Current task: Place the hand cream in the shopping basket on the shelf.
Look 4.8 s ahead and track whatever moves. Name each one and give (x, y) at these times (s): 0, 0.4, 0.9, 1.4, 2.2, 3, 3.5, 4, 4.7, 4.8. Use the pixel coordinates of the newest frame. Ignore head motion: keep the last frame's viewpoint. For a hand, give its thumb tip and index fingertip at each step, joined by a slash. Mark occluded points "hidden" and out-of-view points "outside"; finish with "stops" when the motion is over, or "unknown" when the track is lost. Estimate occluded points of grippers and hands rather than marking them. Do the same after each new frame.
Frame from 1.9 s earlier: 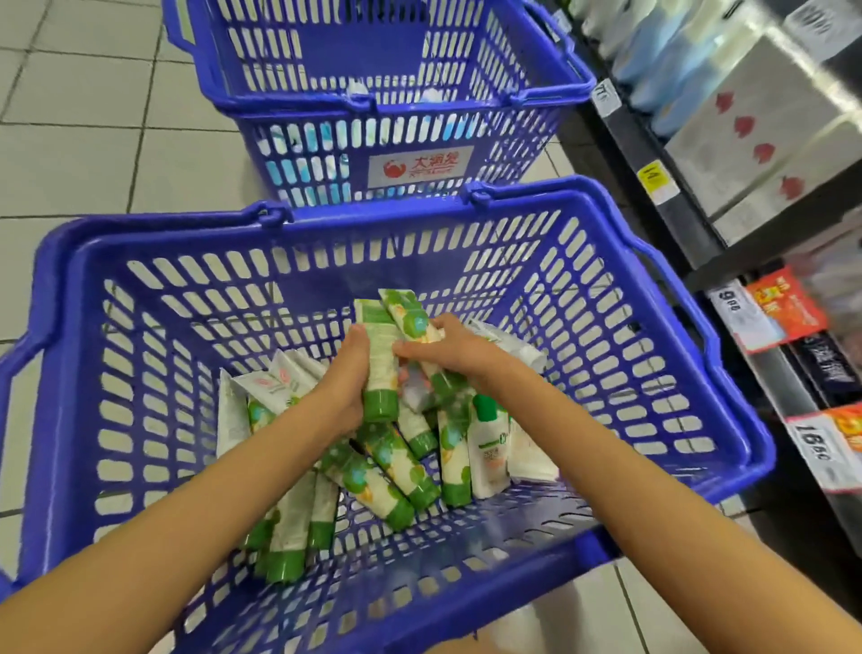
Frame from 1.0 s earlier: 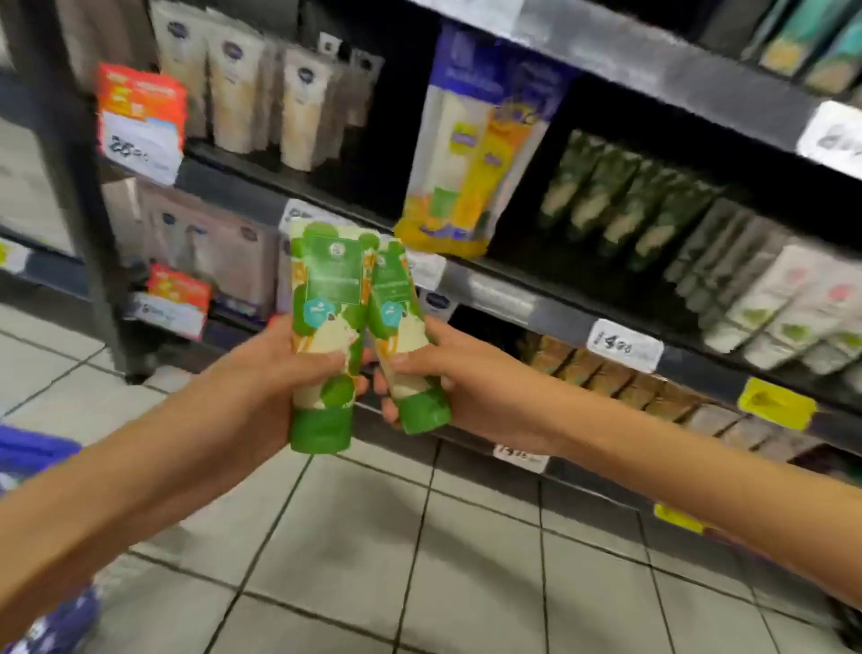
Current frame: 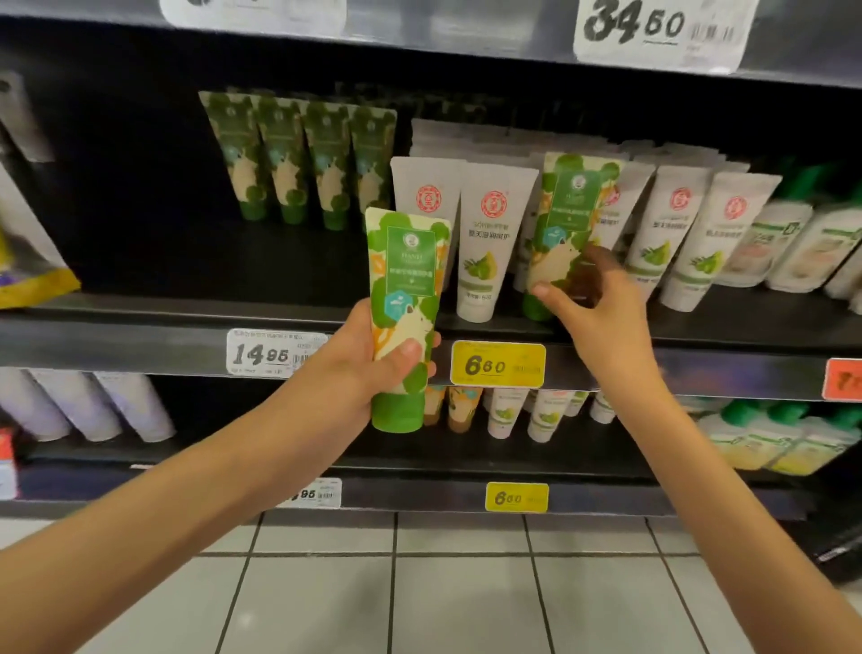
green patterned hand cream tube: (404, 318) (455, 261) (688, 237) (644, 235) (568, 220) (203, 168) (216, 154) (226, 156) hidden hidden
green patterned hand cream tube: (566, 232) (564, 231) (564, 231) (564, 231) (384, 289) (203, 188) (235, 165) (244, 161) hidden hidden
left hand: (420, 333)/(424, 287) (464, 315)/(475, 269) (507, 341)/(522, 299) (465, 343)/(488, 311) (390, 312)/(411, 286) (207, 225)/(202, 204) (232, 207)/(223, 181) (245, 206)/(234, 187) unknown
right hand: (533, 279)/(561, 238) (521, 328)/(548, 281) (613, 301)/(634, 273) (600, 281)/(624, 252) (537, 280)/(565, 268) (249, 236)/(281, 210) (261, 218)/(286, 190) (267, 218)/(297, 191) unknown

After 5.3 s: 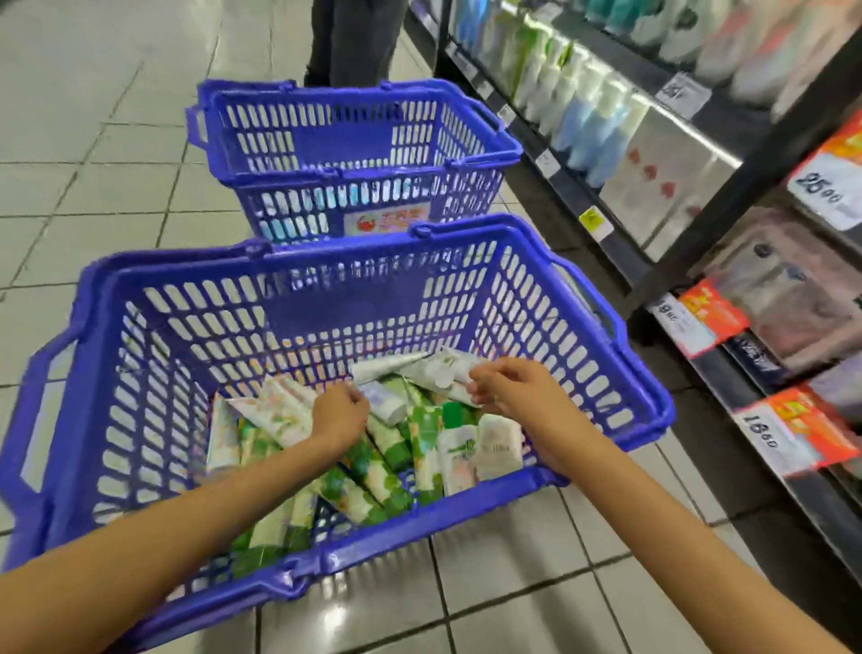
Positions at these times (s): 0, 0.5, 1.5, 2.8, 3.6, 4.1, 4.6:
white and peach Vaseline tube: (382, 402) (366, 367) (326, 283) hidden hidden hidden hidden
white tube with red logo and green leaves: (434, 373) (434, 373) (407, 345) hidden hidden hidden hidden
left hand: (359, 399)/(361, 417) (398, 395)/(383, 397) (325, 276)/(340, 272) unknown
right hand: (475, 375)/(465, 376) (475, 386)/(460, 388) (403, 345)/(389, 351) unknown

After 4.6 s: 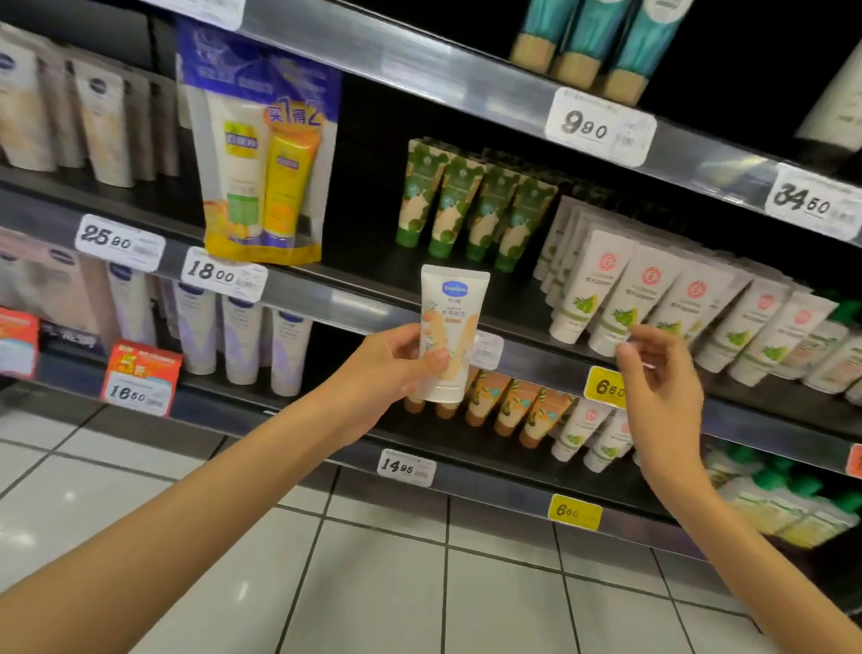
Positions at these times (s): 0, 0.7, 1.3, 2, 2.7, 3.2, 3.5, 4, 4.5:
white and peach Vaseline tube: (447, 333) outside (53, 123) outside hidden hidden hidden hidden hidden
left hand: (453, 356)/(460, 331) outside outside outside outside outside outside outside outside
right hand: (621, 346)/(627, 327) outside (49, 162)/(88, 143) outside outside outside outside outside outside

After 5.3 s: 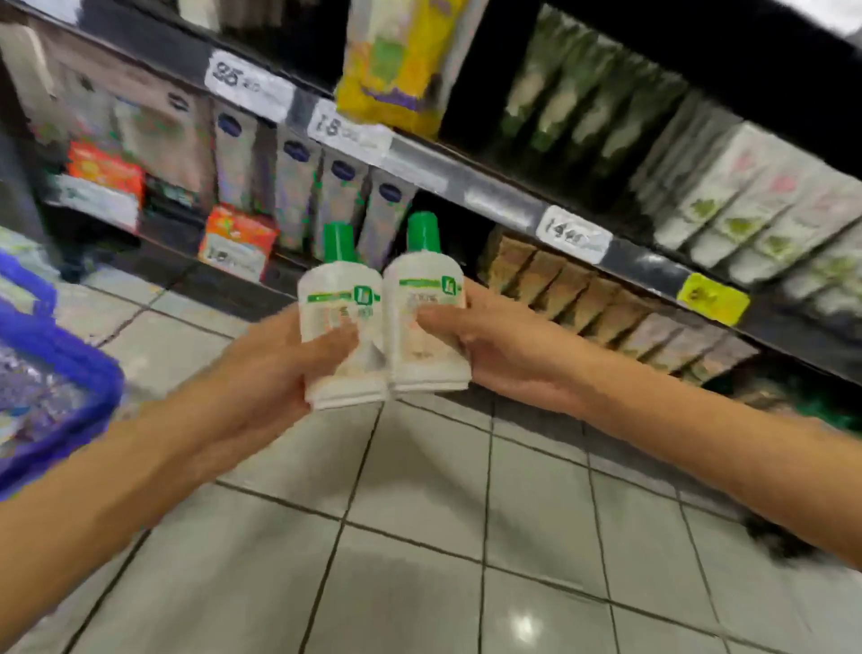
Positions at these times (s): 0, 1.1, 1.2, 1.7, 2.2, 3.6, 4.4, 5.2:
white lotion bottle with green cap: (342, 324) outside outside (853, 345) outside outside stops
white lotion bottle with green cap: (426, 313) outside outside outside outside outside outside outside
left hand: (357, 333)/(385, 307) outside outside outside outside (840, 367)/outside (827, 376)/(858, 380) (821, 370)/(848, 371)
right hand: (412, 319)/(387, 287) outside outside outside outside outside outside outside

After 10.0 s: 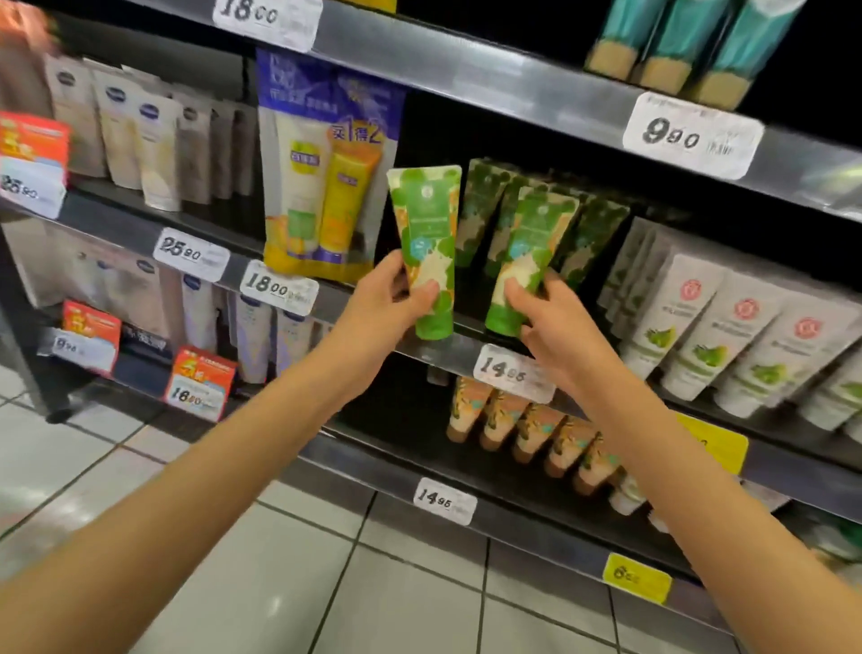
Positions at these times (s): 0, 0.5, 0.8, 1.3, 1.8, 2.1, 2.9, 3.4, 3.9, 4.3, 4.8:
green patterned hand cream tube: (428, 249) (533, 246) (542, 241) (555, 234) (557, 233) (556, 242) hidden hidden hidden hidden hidden
green patterned hand cream tube: (528, 259) (586, 253) (593, 248) (598, 250) (596, 249) (596, 252) hidden hidden hidden hidden hidden
green patterned hand cream tube: outside outside outside outside outside outside outside outside outside outside (117, 336)
left hand: (436, 279)/(440, 257) (525, 270)/(514, 244) (535, 295)/(503, 256) (538, 282)/(520, 251) (538, 278)/(526, 262) (512, 279)/(496, 261) outside outside outside outside outside/(31, 336)
right hand: (501, 278)/(504, 260) (570, 281)/(591, 265) (571, 279)/(591, 276) (566, 282)/(594, 284) (560, 280)/(592, 283) (555, 289)/(595, 293) outside outside outside outside (36, 377)/(36, 346)

